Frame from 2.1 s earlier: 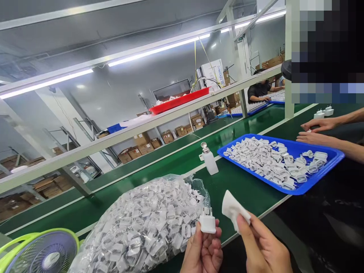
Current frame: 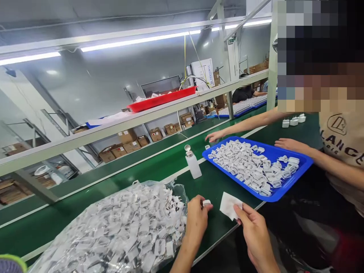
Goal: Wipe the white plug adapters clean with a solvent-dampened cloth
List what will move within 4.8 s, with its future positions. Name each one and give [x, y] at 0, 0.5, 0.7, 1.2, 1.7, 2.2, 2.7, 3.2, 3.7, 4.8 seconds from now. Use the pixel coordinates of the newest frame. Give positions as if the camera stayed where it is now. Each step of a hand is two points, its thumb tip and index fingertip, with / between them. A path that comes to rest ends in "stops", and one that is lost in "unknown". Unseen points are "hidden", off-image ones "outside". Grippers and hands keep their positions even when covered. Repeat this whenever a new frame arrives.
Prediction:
white wiping cloth: [230, 206] [203, 206] [204, 210] [201, 209] [213, 213] [205, 204] [203, 205] [201, 207] [199, 209] [190, 210]
white plug adapter: [206, 203] [204, 214] [202, 214] [203, 216] [202, 213] [201, 212] [189, 208] [179, 212] [180, 220] [181, 218]
left hand: [204, 205]/[206, 202] [202, 220]/[204, 209] [199, 222]/[207, 215] [197, 221]/[204, 208] [196, 227]/[202, 208] [201, 218]/[200, 210] [192, 209]/[192, 210] [179, 217]/[178, 214] [182, 224]/[184, 222] [175, 217]/[184, 221]
right hand: [230, 204]/[230, 210] [210, 211]/[205, 205] [208, 223]/[202, 213] [203, 215]/[198, 209] [214, 217]/[216, 214] [203, 208]/[203, 207] unknown

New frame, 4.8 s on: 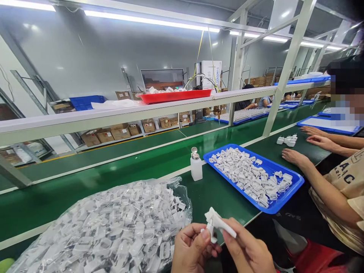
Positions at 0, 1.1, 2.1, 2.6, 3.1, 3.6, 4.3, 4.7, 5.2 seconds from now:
white wiping cloth: [219, 222] [227, 219] hidden hidden [227, 223] [235, 218] [212, 218] [216, 231] [217, 230]
white plug adapter: [211, 231] [216, 229] [230, 218] hidden hidden hidden hidden hidden hidden
white plug adapter: hidden hidden hidden hidden hidden [208, 216] [210, 227] stops
left hand: [210, 230]/[210, 233] [222, 234]/[214, 225] [237, 223]/[228, 215] [242, 203]/[243, 184] [176, 205]/[185, 205] [207, 221]/[211, 220] [206, 232]/[215, 222] stops

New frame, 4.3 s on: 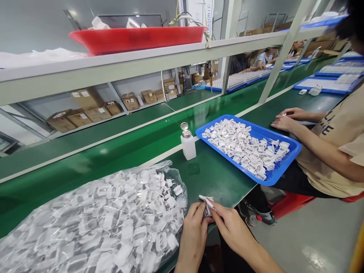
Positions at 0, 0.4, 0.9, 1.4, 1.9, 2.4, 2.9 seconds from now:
white wiping cloth: [208, 203] [214, 216] [214, 215] [231, 205] [234, 226] [254, 213] [229, 216]
white plug adapter: [206, 212] [207, 214] [207, 213] [226, 228] [219, 225] [222, 232] [223, 233]
left hand: [203, 217]/[211, 206] [202, 218]/[210, 207] [202, 218]/[209, 207] [235, 237]/[221, 219] [232, 231]/[214, 225] [218, 230]/[223, 234] [234, 237]/[222, 240]
right hand: [212, 210]/[202, 198] [222, 231]/[209, 213] [222, 224]/[208, 211] [237, 208]/[227, 199] [237, 241]/[217, 230] [256, 235]/[253, 212] [240, 222]/[219, 214]

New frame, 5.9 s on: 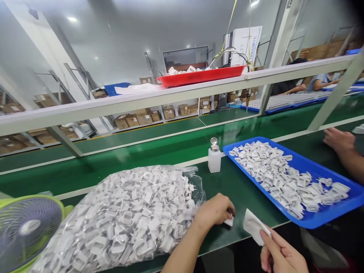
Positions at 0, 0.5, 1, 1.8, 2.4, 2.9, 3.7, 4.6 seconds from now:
white wiping cloth: [255, 227] [257, 223] [231, 216] [253, 222] [281, 249] [292, 240] [294, 235] [244, 214]
white plug adapter: [229, 219] [232, 219] [225, 223] [246, 224] [258, 228] [269, 237] [258, 242] [226, 212]
left hand: [227, 214]/[235, 216] [234, 221]/[231, 216] [227, 225]/[234, 226] [254, 231]/[242, 223] [269, 233]/[252, 235] [290, 249]/[266, 244] [271, 258]/[258, 244] [223, 219]/[226, 206]
right hand: [259, 230]/[256, 227] [262, 224]/[257, 230] [236, 226]/[227, 214] [256, 231]/[245, 221] [275, 264]/[258, 253] [291, 258]/[279, 254] [303, 243]/[295, 246] [246, 223]/[241, 210]

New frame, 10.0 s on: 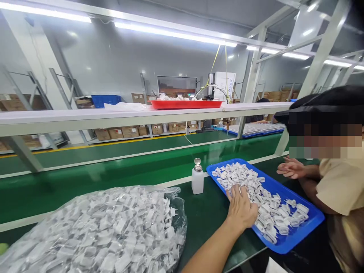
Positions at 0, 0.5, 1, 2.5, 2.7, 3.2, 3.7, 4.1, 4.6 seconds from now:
white wiping cloth: hidden hidden [217, 214] [228, 184] [224, 185] [221, 184] [223, 184] [227, 184] [220, 210]
solvent bottle with metal pump cap: [197, 180] [197, 180] [197, 180] [205, 172] [204, 168] [202, 166] [202, 168] [211, 178] [204, 179]
left hand: [253, 207]/[248, 193] [212, 254]/[212, 263] [192, 233]/[188, 246] [206, 179]/[215, 165] [205, 176]/[216, 161] [204, 171]/[215, 159] [203, 174]/[214, 161] [212, 186]/[211, 173] [211, 187]/[201, 174]

